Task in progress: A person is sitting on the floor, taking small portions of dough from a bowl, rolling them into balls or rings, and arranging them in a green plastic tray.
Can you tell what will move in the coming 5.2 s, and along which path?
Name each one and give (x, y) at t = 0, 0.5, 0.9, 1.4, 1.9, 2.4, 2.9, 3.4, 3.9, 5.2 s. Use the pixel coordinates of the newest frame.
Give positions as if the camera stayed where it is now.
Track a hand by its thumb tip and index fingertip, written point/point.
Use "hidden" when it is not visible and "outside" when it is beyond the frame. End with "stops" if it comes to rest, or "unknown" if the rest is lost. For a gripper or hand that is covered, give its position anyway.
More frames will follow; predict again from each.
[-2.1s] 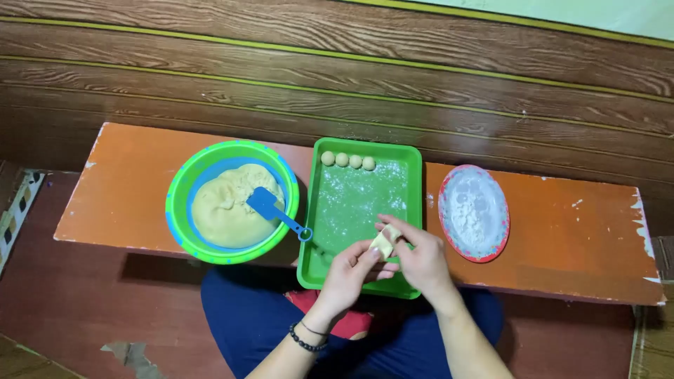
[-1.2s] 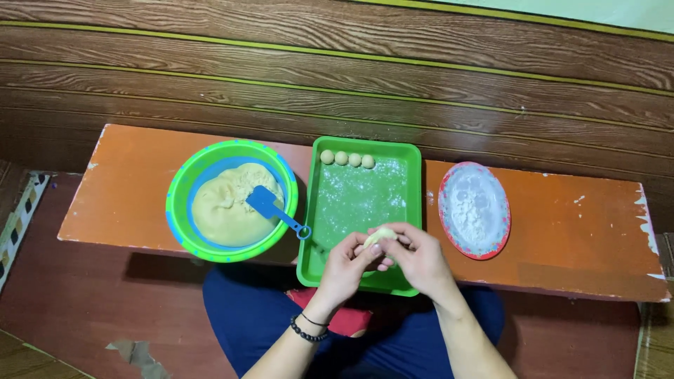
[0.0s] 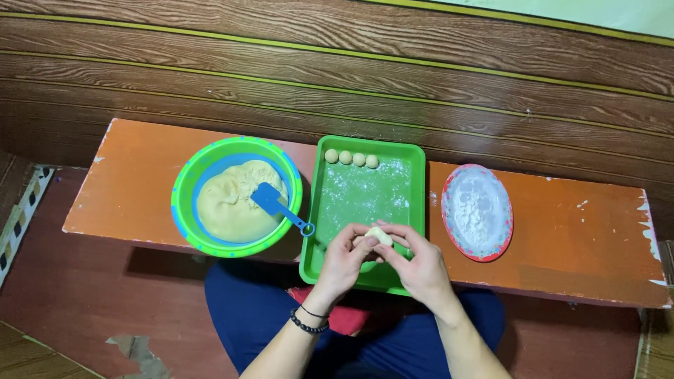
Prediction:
left hand: (376, 237)/(377, 230) (375, 241)/(373, 234) (381, 246)/(379, 238) (370, 236)/(374, 225) (377, 247)/(376, 234) (377, 241)/(373, 232) (377, 247)/(374, 229) (376, 240)/(375, 232) (381, 242)/(387, 238) (384, 254)/(385, 245)
right hand: (374, 248)/(376, 226) (377, 240)/(370, 222) (384, 223)/(378, 217) (377, 249)/(369, 220) (373, 245)/(370, 227) (381, 235)/(382, 222) (387, 235)/(384, 217) (386, 243)/(381, 229) (383, 233)/(375, 216) (382, 238)/(374, 226)

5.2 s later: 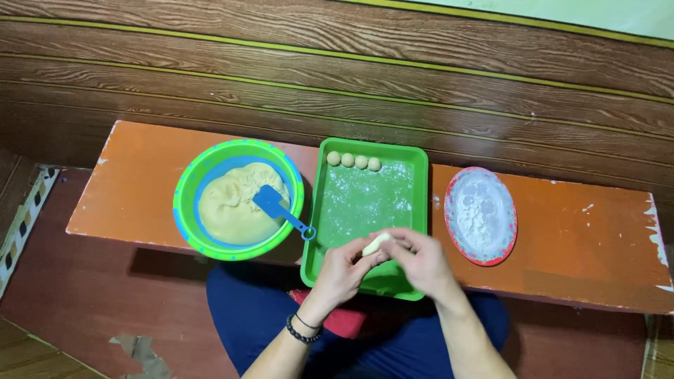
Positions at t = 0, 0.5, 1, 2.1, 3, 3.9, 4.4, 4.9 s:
small piece of pale dough: (376, 244) (381, 238) (375, 231) (384, 239) (386, 221) (384, 234) (382, 237) (389, 240)
left hand: (385, 257)/(386, 249) (378, 246)/(387, 244) (371, 234)/(386, 235) (382, 248)/(383, 245) (384, 233)/(386, 226) (379, 240)/(381, 239) (378, 241)/(377, 218) (384, 242)/(391, 242)
right hand: (383, 241)/(375, 229) (388, 237)/(386, 224) (375, 245)/(374, 217) (393, 232)/(389, 220) (399, 245)/(413, 210) (390, 240)/(391, 224) (395, 237)/(389, 225) (393, 242)/(387, 229)

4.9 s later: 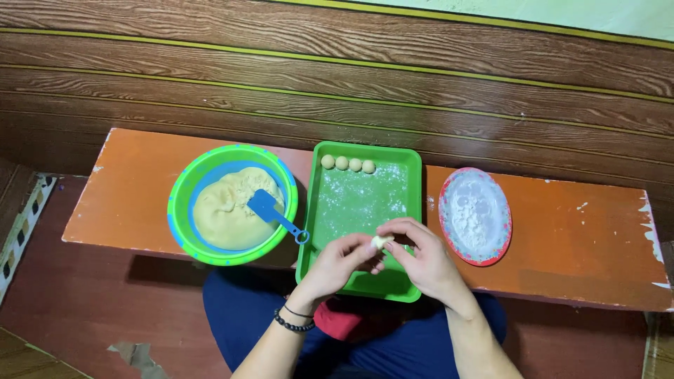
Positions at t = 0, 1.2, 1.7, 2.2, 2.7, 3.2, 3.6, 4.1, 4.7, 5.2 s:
small piece of pale dough: (381, 242) (375, 242) (377, 238) (382, 235) (372, 244) (377, 240) (380, 243) (374, 227) (380, 238) (372, 235)
left hand: (376, 244)/(383, 244) (379, 252)/(381, 237) (375, 249)/(377, 242) (372, 246)/(377, 239) (377, 254)/(379, 246) (375, 250)/(376, 245) (367, 252)/(374, 247) (366, 241)/(367, 221) (362, 244)/(369, 239) (379, 246)/(377, 230)
right hand: (385, 244)/(379, 231) (382, 248)/(378, 222) (382, 238)/(380, 221) (389, 227)/(390, 212) (380, 248)/(372, 229) (388, 236)/(386, 224) (394, 234)/(393, 223) (384, 238)/(381, 225) (402, 237)/(395, 226) (398, 256)/(402, 230)

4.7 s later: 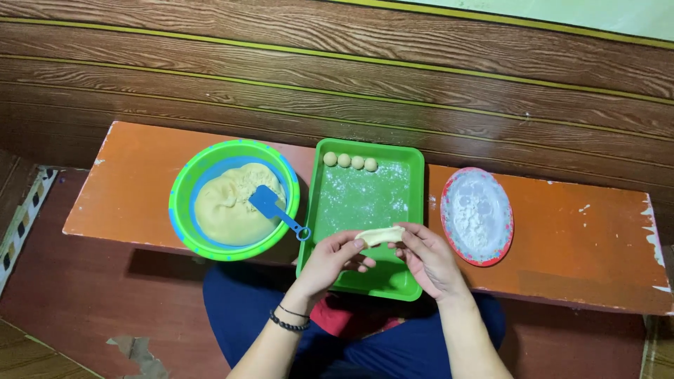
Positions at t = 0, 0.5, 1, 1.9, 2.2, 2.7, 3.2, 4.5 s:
small piece of pale dough: (381, 236) (374, 232) (384, 241) (380, 223) (381, 220) (385, 229) (371, 217) (379, 231)
left hand: (363, 241)/(370, 236) (381, 244)/(379, 227) (384, 260)/(384, 239) (368, 229)/(369, 213) (370, 228)/(368, 209) (373, 240)/(377, 225) (380, 240)/(368, 209) (365, 237)/(368, 225)
right hand: (404, 235)/(397, 224) (400, 254)/(404, 228) (389, 244)/(386, 232) (397, 236)/(396, 213) (410, 234)/(424, 199) (395, 235)/(412, 197) (378, 264)/(400, 223) (396, 232)/(395, 219)

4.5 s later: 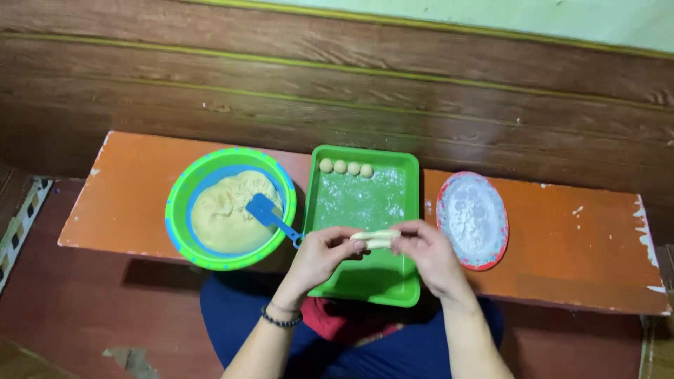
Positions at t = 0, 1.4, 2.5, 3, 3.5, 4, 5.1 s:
small piece of pale dough: (376, 239) (388, 241) (378, 241) (384, 256) (380, 246) (387, 242) (375, 242)
left hand: (363, 245)/(365, 233) (377, 250)/(382, 236) (378, 243)/(381, 239) (382, 265)/(385, 231) (379, 252)/(373, 238) (385, 254)/(379, 241) (374, 249)/(369, 236)
right hand: (393, 240)/(392, 227) (399, 242)/(399, 229) (384, 250)/(387, 237) (398, 250)/(391, 247) (386, 251)/(384, 240) (392, 237)/(386, 226) (373, 253)/(375, 232)

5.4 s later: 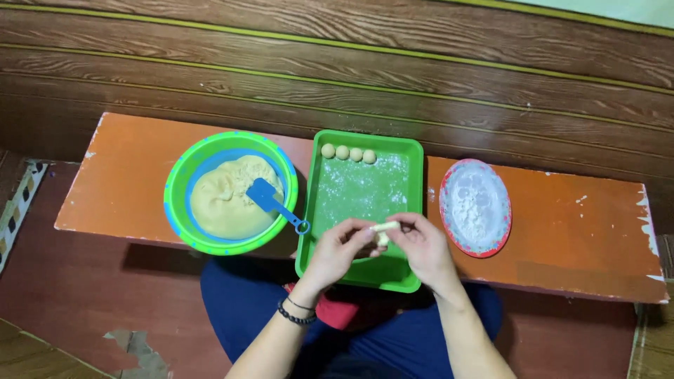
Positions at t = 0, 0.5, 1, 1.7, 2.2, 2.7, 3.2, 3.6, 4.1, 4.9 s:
small piece of pale dough: (383, 232) (381, 231) (381, 230) (369, 211) (372, 227) (377, 224) (386, 201) (391, 221) (382, 233) (385, 203)
left hand: (374, 230)/(378, 226) (386, 244)/(377, 226) (379, 240)/(376, 226) (372, 223)/(370, 206) (369, 233)/(372, 213) (365, 225)/(367, 213) (377, 211)/(372, 191) (391, 229)/(392, 213) (375, 238)/(380, 225) (379, 220)/(379, 197)
right hand: (388, 230)/(388, 216) (387, 232)/(389, 215) (394, 230)/(392, 215) (376, 245)/(394, 208) (375, 239)/(377, 222) (392, 231)/(392, 215) (404, 225)/(419, 194) (399, 233)/(404, 206) (386, 238)/(388, 222) (402, 235)/(414, 198)

